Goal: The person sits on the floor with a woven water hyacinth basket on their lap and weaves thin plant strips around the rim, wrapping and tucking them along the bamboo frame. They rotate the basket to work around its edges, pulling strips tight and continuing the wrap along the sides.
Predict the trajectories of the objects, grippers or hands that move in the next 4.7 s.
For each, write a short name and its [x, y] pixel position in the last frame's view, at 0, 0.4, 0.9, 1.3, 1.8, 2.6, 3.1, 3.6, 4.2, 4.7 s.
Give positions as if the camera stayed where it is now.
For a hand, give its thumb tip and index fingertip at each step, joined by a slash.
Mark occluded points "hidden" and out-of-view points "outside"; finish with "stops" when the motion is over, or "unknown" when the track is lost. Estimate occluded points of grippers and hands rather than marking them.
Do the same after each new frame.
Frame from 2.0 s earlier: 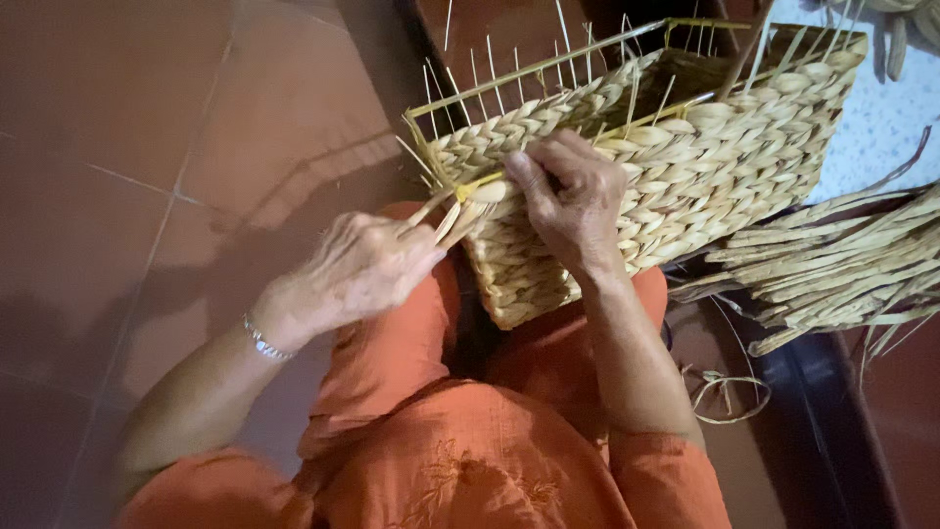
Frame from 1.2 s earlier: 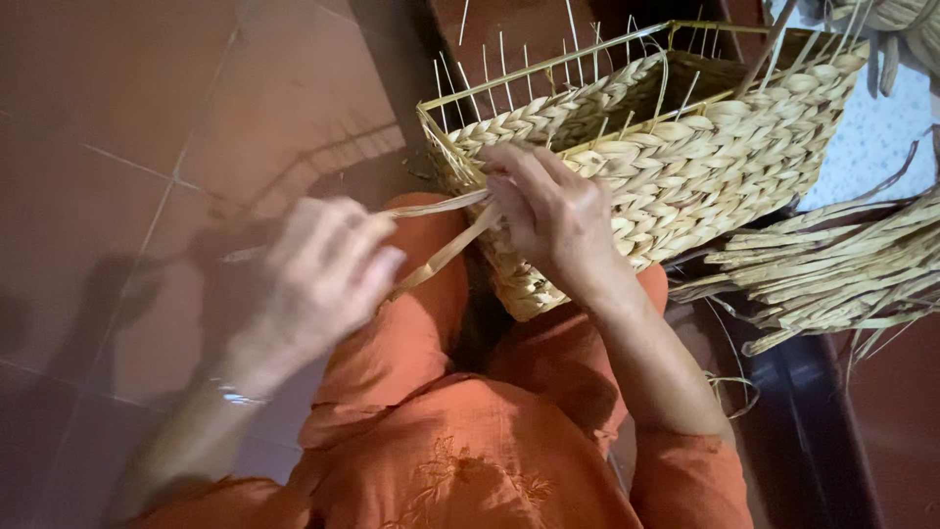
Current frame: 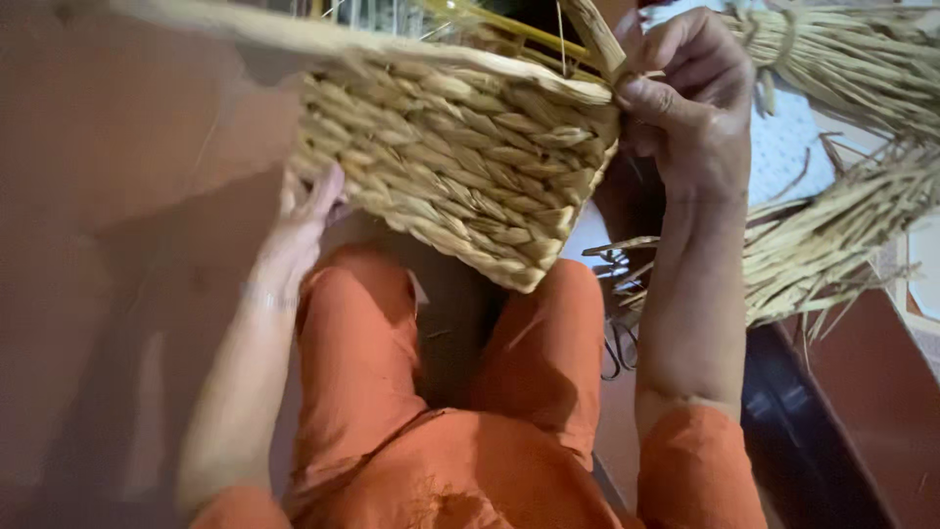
woven water hyacinth basket: [463, 132] [506, 192] [519, 211] [522, 207] [534, 220] [514, 218] [518, 219] [507, 217] [504, 211] [517, 220]
dried weaving strip: [367, 47] [485, 248] [495, 284] [510, 334] [543, 328] [548, 363] [607, 169] [562, 236] [554, 249] [530, 307]
dried weaving strip: [590, 32] [517, 154] [539, 197] [608, 145] [573, 213] [493, 242] [585, 226] [543, 234] [495, 244] [488, 254]
left hand: [342, 171]/[288, 151] [402, 271]/[382, 231] [465, 223]/[471, 197] [599, 223]/[617, 193] [563, 218]/[575, 195] [550, 313]/[593, 330] [550, 235]/[560, 212] [543, 165]/[551, 160] [560, 195]/[577, 195] [546, 178]/[580, 180]
right hand: [622, 85]/[653, 61] [659, 179]/[657, 164] [647, 213]/[655, 203] [658, 214]/[664, 204] [622, 234]/[627, 220] [598, 213]/[607, 209] [614, 243]/[617, 214] [580, 245]/[588, 209] [571, 231]/[588, 210] [600, 261]/[599, 241]

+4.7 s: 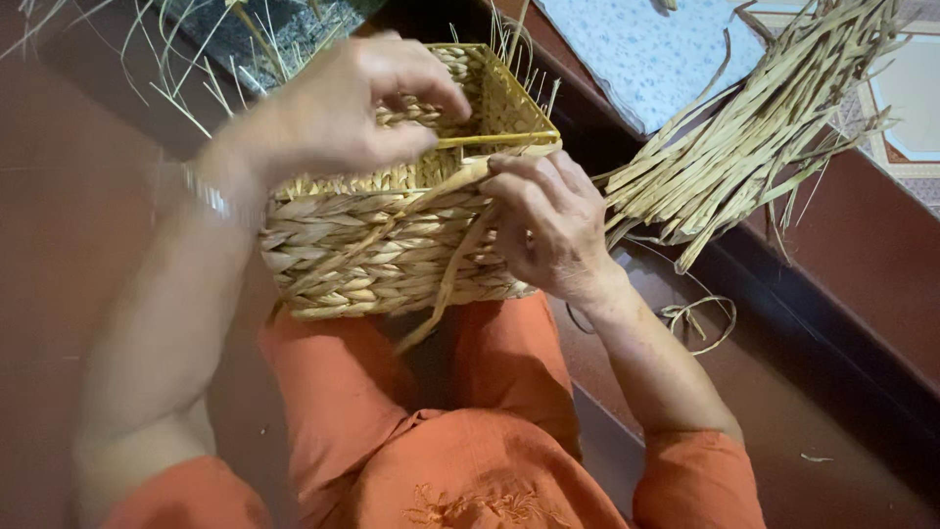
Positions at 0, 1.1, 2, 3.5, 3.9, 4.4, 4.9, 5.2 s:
dried weaving strip: [451, 272] [500, 84] [479, 153] [374, 162] [395, 160] [359, 162] [284, 150] hidden
dried weaving strip: [385, 229] hidden [379, 240] [301, 274] [298, 260] [360, 248] [418, 218] [461, 210]
left hand: [421, 129]/[456, 119] [456, 183]/[450, 185] [448, 110]/[452, 116] [435, 138]/[435, 174] [438, 159]/[434, 149] [395, 157]/[405, 162] [391, 155]/[390, 165] [449, 248]/[434, 263]
right hand: [515, 200]/[493, 177] [495, 199]/[477, 154] [495, 209]/[501, 185] [500, 162]/[499, 146] [513, 158]/[506, 140] [515, 155]/[515, 130] [599, 150]/[604, 134] [564, 192]/[550, 206]

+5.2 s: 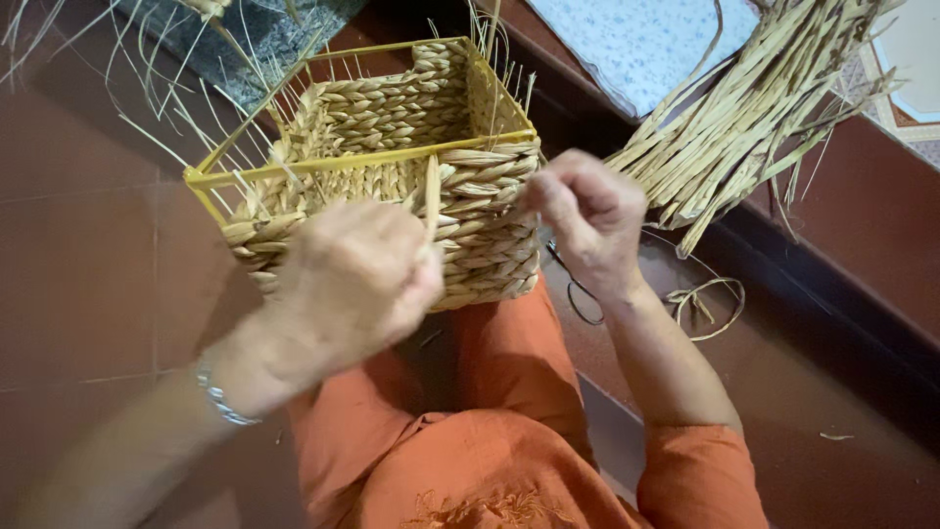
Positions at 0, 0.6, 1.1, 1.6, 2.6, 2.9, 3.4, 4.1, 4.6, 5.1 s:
woven water hyacinth basket: [379, 176] [376, 185] [378, 185] [382, 181] [406, 179] [407, 180] [407, 180] [401, 177] stops
dried weaving strip: hidden hidden hidden hidden [402, 85] [453, 123] [468, 143] [488, 155] [488, 159] [583, 242]
dried weaving strip: [432, 206] [428, 203] [403, 179] [308, 296] [553, 309] [562, 312] [569, 314] [579, 317] [509, 265] [498, 266]
left hand: [421, 245]/[407, 262] [437, 207]/[397, 184] [404, 179]/[381, 176] [372, 111]/[376, 124] outside [425, 88]/[437, 98] [448, 121]/[471, 131] [482, 152]/[480, 167] [461, 170]/[476, 99] [465, 163]/[464, 153]
right hand: [541, 180]/[529, 195] [510, 165]/[540, 170] [511, 143]/[537, 150] [530, 172]/[563, 188] [483, 197]/[488, 154] [484, 203]/[489, 157] [488, 212]/[488, 162] [498, 184]/[507, 165] [506, 175]/[518, 169] [722, 328]/[692, 323]

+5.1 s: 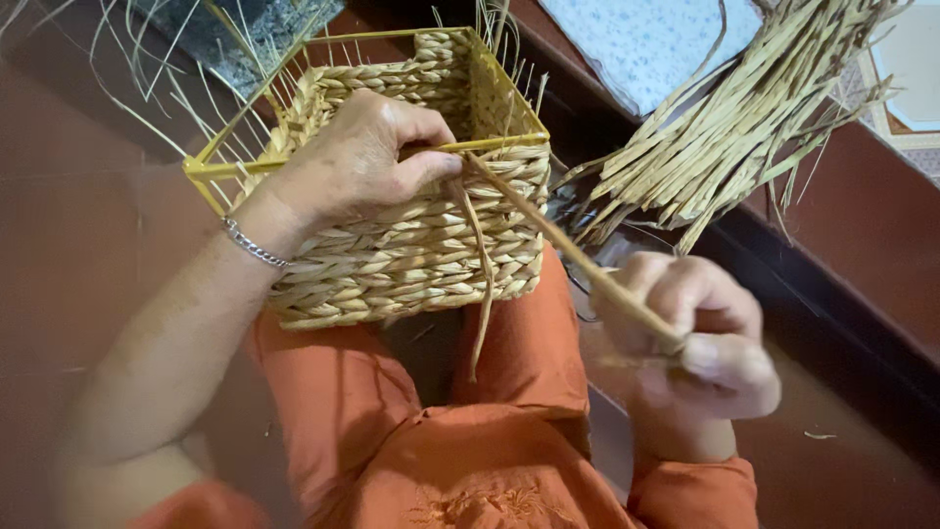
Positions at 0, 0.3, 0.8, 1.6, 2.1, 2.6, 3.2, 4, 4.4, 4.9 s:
woven water hyacinth basket: [382, 176] [381, 177] [376, 176] [384, 184] [383, 181] [382, 185] [411, 205] [402, 200] [380, 182] [376, 175]
dried weaving strip: [573, 253] [614, 180] [547, 157] [459, 56] [657, 215] [506, 170] [533, 216] [534, 222] [509, 184] [486, 172]
dried weaving strip: [486, 272] [489, 267] [548, 267] [523, 262] [529, 276] [529, 275] [507, 300] [507, 301] [508, 273] [512, 268]
long dried weaving strip: hidden hidden hidden hidden hidden hidden hidden [631, 150] [700, 213] [673, 191]
left hand: [455, 165]/[454, 155] [447, 171]/[464, 121] [452, 158]/[452, 159] [454, 116]/[448, 103] [488, 165]/[498, 146] [476, 161]/[470, 157] [440, 163]/[438, 161] [441, 176]/[433, 167] [446, 196]/[457, 187] [458, 210]/[469, 203]
right hand: [708, 345]/[678, 338] [735, 221]/[734, 218] [559, 187]/[561, 149] [492, 158]/[507, 123] [524, 165]/[526, 146] [534, 166]/[557, 182] [608, 178]/[604, 175] [636, 156]/[644, 152] [533, 189]/[560, 182] [487, 172]/[518, 170]

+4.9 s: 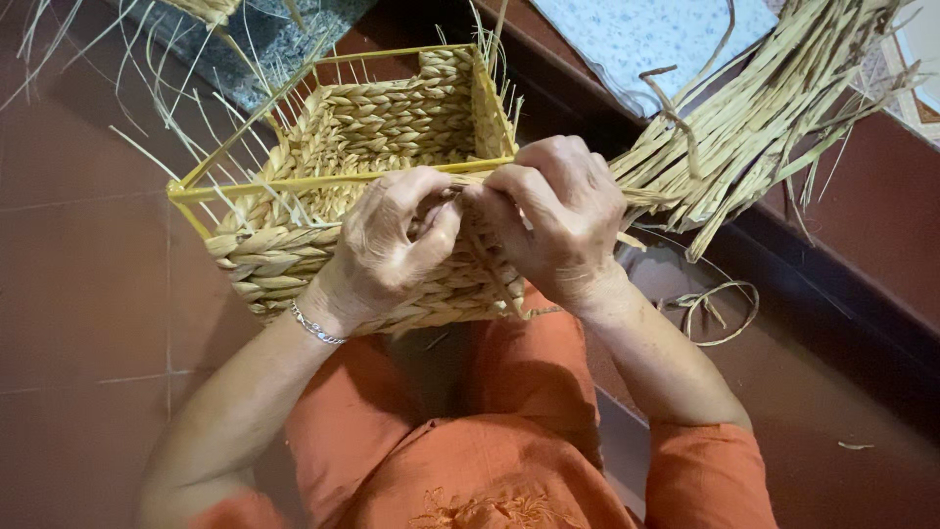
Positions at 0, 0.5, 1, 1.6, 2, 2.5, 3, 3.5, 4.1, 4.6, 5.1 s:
woven water hyacinth basket: [360, 191] [359, 194] [365, 198] [368, 200] [370, 196] [373, 198] [370, 199] [368, 200] [379, 203] stops
dried weaving strip: [470, 184] [625, 232] [572, 209] [631, 236] [618, 234] hidden hidden hidden [509, 213] stops
dried weaving strip: [496, 279] [503, 297] [494, 241] [486, 149] [489, 155] [488, 158] [490, 201] [462, 140] [499, 151] [504, 164] [503, 163]
long dried weaving strip: [661, 195] [662, 179] [617, 193] [643, 203] [634, 206] [634, 209] hidden hidden [514, 204] [508, 205] [506, 207]
left hand: [446, 221]/[454, 214] [450, 180]/[451, 174] [467, 173]/[464, 169] [475, 175]/[487, 169] [441, 169]/[480, 157] [468, 171]/[496, 155] [457, 132]/[463, 136] [433, 68]/[431, 39] [485, 137]/[489, 138] [493, 168]/[476, 174] [494, 174]/[488, 170]
right hand: [471, 183]/[500, 180] [482, 185]/[493, 176] [527, 314]/[518, 285] [510, 187]/[490, 152] [512, 212]/[490, 173] [479, 208]/[493, 175] [513, 218]/[532, 178] [501, 216]/[492, 192] [532, 196]/[514, 163] [522, 180]/[515, 167] [515, 184]/[515, 166]

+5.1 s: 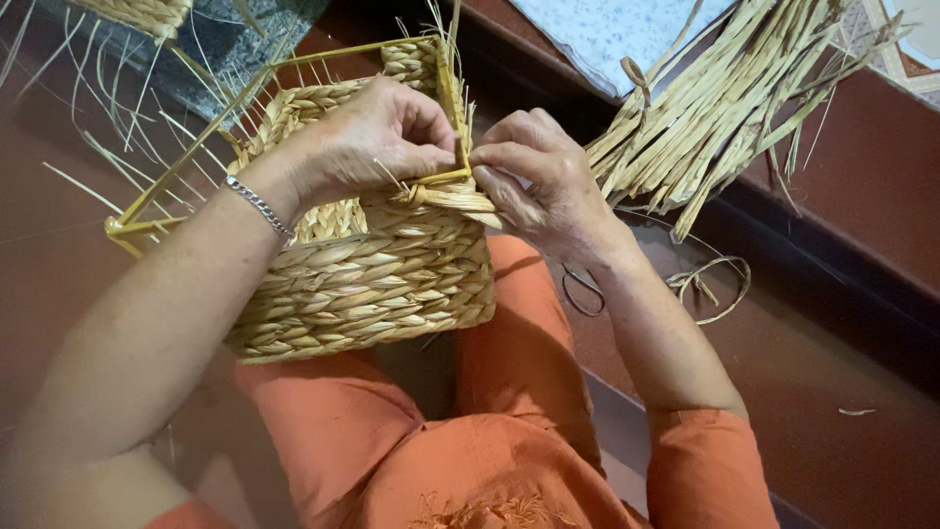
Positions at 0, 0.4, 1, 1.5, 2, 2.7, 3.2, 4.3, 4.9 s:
woven water hyacinth basket: [331, 209] [332, 209] [334, 208] [329, 208] [333, 211] [325, 205] [328, 208] [227, 191] [405, 186]
dried weaving strip: [473, 213] [492, 216] [492, 216] [516, 228] [494, 180] [509, 184] [488, 155] [224, 243] [288, 211]
dried weaving strip: [463, 154] [467, 156] [529, 153] [525, 146] [505, 150] [519, 145] [468, 161] [225, 254] [295, 218]
long dried weaving strip: [470, 200] [492, 201] [492, 201] [554, 214] [517, 170] [569, 183] [639, 139] [272, 169] [367, 144]
left hand: [455, 167]/[449, 162] [448, 160]/[449, 162] [421, 137]/[433, 172] [430, 196]/[441, 179] [440, 185]/[453, 174] [472, 177]/[449, 175] [458, 173]/[442, 188] [102, 263]/[101, 277] [207, 223]/[212, 221]
right hand: [476, 175]/[474, 156] [479, 169]/[478, 162] [610, 127]/[612, 142] [590, 144]/[589, 142] [530, 159]/[532, 157] [526, 186]/[524, 156] [474, 130]/[479, 129] [375, 97]/[392, 99] [493, 76]/[541, 51]

